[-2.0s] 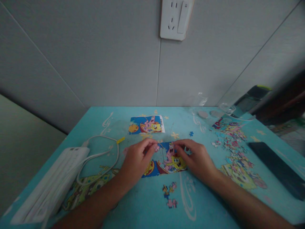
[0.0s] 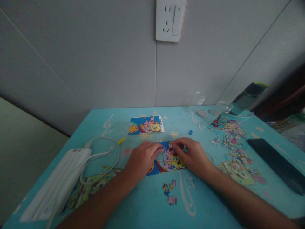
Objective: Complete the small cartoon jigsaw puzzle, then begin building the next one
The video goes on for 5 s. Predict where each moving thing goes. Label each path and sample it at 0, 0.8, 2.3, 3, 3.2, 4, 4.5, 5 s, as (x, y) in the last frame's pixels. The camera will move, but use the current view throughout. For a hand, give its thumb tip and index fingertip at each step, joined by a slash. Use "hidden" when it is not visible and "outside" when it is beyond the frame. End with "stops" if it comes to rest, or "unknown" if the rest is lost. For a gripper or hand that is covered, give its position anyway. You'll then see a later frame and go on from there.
blue jigsaw piece: (190, 132) (190, 132) (190, 134) (171, 146) (171, 146) (162, 148) (149, 150) (148, 148)
left hand: (161, 150)/(162, 149) (156, 151)/(154, 150) (179, 186)/(177, 184) (184, 194)/(181, 195) (184, 195)/(180, 197) (168, 202)/(166, 199) (149, 183)/(151, 180) (150, 185)/(151, 183)
right hand: (174, 146)/(171, 147) (198, 131)/(196, 130) (192, 135)/(191, 133) (176, 148)/(173, 146) (176, 149)/(172, 143) (168, 148)/(164, 145) (154, 150)/(152, 149) (154, 149)/(151, 147)

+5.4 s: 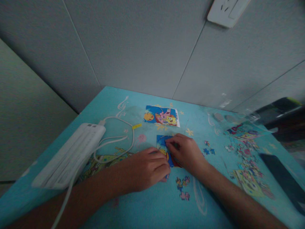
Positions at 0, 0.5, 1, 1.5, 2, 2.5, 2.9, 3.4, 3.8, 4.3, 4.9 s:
pink and blue jigsaw piece: (165, 178) (169, 154) (171, 155) (172, 155) hidden hidden hidden hidden hidden hidden hidden
multicoloured jigsaw piece: (186, 181) (186, 181) (186, 181) (186, 181) (186, 182) (195, 173) (188, 143) (186, 147) (180, 151) (184, 149) (180, 150)
left hand: (167, 177)/(166, 174) (167, 159)/(168, 156) (164, 159)/(169, 155) (163, 160)/(173, 156) (156, 148)/(165, 144) (158, 150)/(166, 146) (160, 154)/(167, 154) (163, 160)/(168, 161) stops
right hand: (169, 144)/(166, 145) (174, 156)/(165, 154) (174, 160)/(170, 165) (184, 165)/(177, 164) (190, 184)/(186, 183) (201, 178)/(196, 175) (191, 144)/(188, 143) (186, 146)/(185, 148) (181, 150)/(179, 151) (186, 149)/(184, 148) (179, 156)/(176, 148)

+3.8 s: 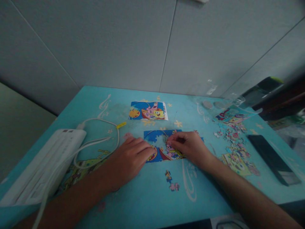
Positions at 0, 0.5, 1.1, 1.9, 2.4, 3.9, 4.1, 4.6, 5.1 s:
multicoloured jigsaw piece: (168, 144) (172, 141) (168, 143) (193, 127) (191, 128) stops
pink jigsaw piece: (174, 186) (174, 186) (174, 186) (174, 186) (174, 186) (177, 183) (179, 184) (176, 151) (175, 141)
left hand: (150, 156)/(156, 155) (150, 156)/(156, 155) (150, 156)/(155, 156) (146, 156)/(156, 155) (149, 158)/(155, 155) (151, 158)/(157, 155) (150, 158)/(157, 155) (161, 172)/(170, 164) (170, 176)/(171, 170)
right hand: (169, 143)/(168, 144) (174, 141)/(172, 141) (168, 149)/(165, 141) (194, 126)/(191, 125) (193, 128)/(190, 127) (185, 188)/(179, 190) (189, 188)/(179, 189) (180, 152)/(176, 153) (177, 143)/(175, 142)

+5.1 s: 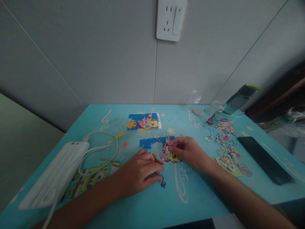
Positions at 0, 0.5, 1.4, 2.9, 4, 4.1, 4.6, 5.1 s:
pink patterned jigsaw piece: (187, 138) (187, 138) (187, 138) (187, 138) (187, 138) (188, 138) (188, 139) (171, 143)
left hand: (161, 179)/(163, 173) (165, 152)/(166, 150) (156, 156)/(158, 155) (158, 160)/(164, 156) (158, 158)/(164, 154) (157, 158)/(164, 154) (149, 151)/(159, 147) (143, 146)/(150, 142)
right hand: (168, 148)/(167, 148) (167, 152)/(166, 147) (165, 145)/(161, 145) (195, 125)/(190, 124) (195, 137)/(192, 137) (194, 141)/(193, 140) (189, 140)/(189, 138) (175, 144)/(170, 142)

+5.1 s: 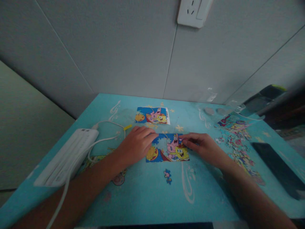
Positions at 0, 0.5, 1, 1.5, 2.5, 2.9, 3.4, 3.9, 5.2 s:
pink patterned jigsaw piece: (181, 141) (169, 146) (168, 146) (167, 147) (167, 144) (167, 146) (167, 149) (164, 152) (167, 149)
left hand: (151, 140)/(158, 137) (158, 149)/(163, 145) (163, 154)/(162, 149) (165, 156)/(163, 153) (165, 148)/(167, 145) (162, 146)/(166, 144) (161, 146)/(162, 141) (160, 150)/(158, 149) (166, 151)/(166, 157)
right hand: (184, 142)/(179, 139) (172, 148)/(167, 146) (173, 148)/(166, 145) (171, 147)/(166, 146) (170, 148)/(169, 147) (171, 149)/(169, 151) (171, 150)/(165, 148) (168, 152)/(165, 153) (171, 147)/(167, 145)

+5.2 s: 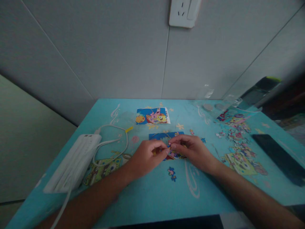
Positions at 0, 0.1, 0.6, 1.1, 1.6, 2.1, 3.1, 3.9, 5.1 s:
pink patterned jigsaw piece: (169, 147) (169, 145) (166, 149) (165, 149) (165, 149) (166, 149) (167, 146) (175, 138) (191, 131)
left hand: (168, 150)/(169, 155) (166, 148)/(165, 154) (164, 151)/(160, 150) (163, 151)/(160, 152) (164, 152)/(161, 152) (163, 152)/(161, 152) (165, 144)/(165, 143) (153, 135)/(155, 132) (158, 145)/(160, 140)
right hand: (172, 145)/(168, 144) (174, 144)/(168, 143) (169, 148)/(166, 149) (168, 150)/(166, 151) (167, 150)/(167, 151) (168, 150)/(166, 151) (170, 150)/(166, 143) (178, 140)/(174, 138) (195, 132)/(192, 129)

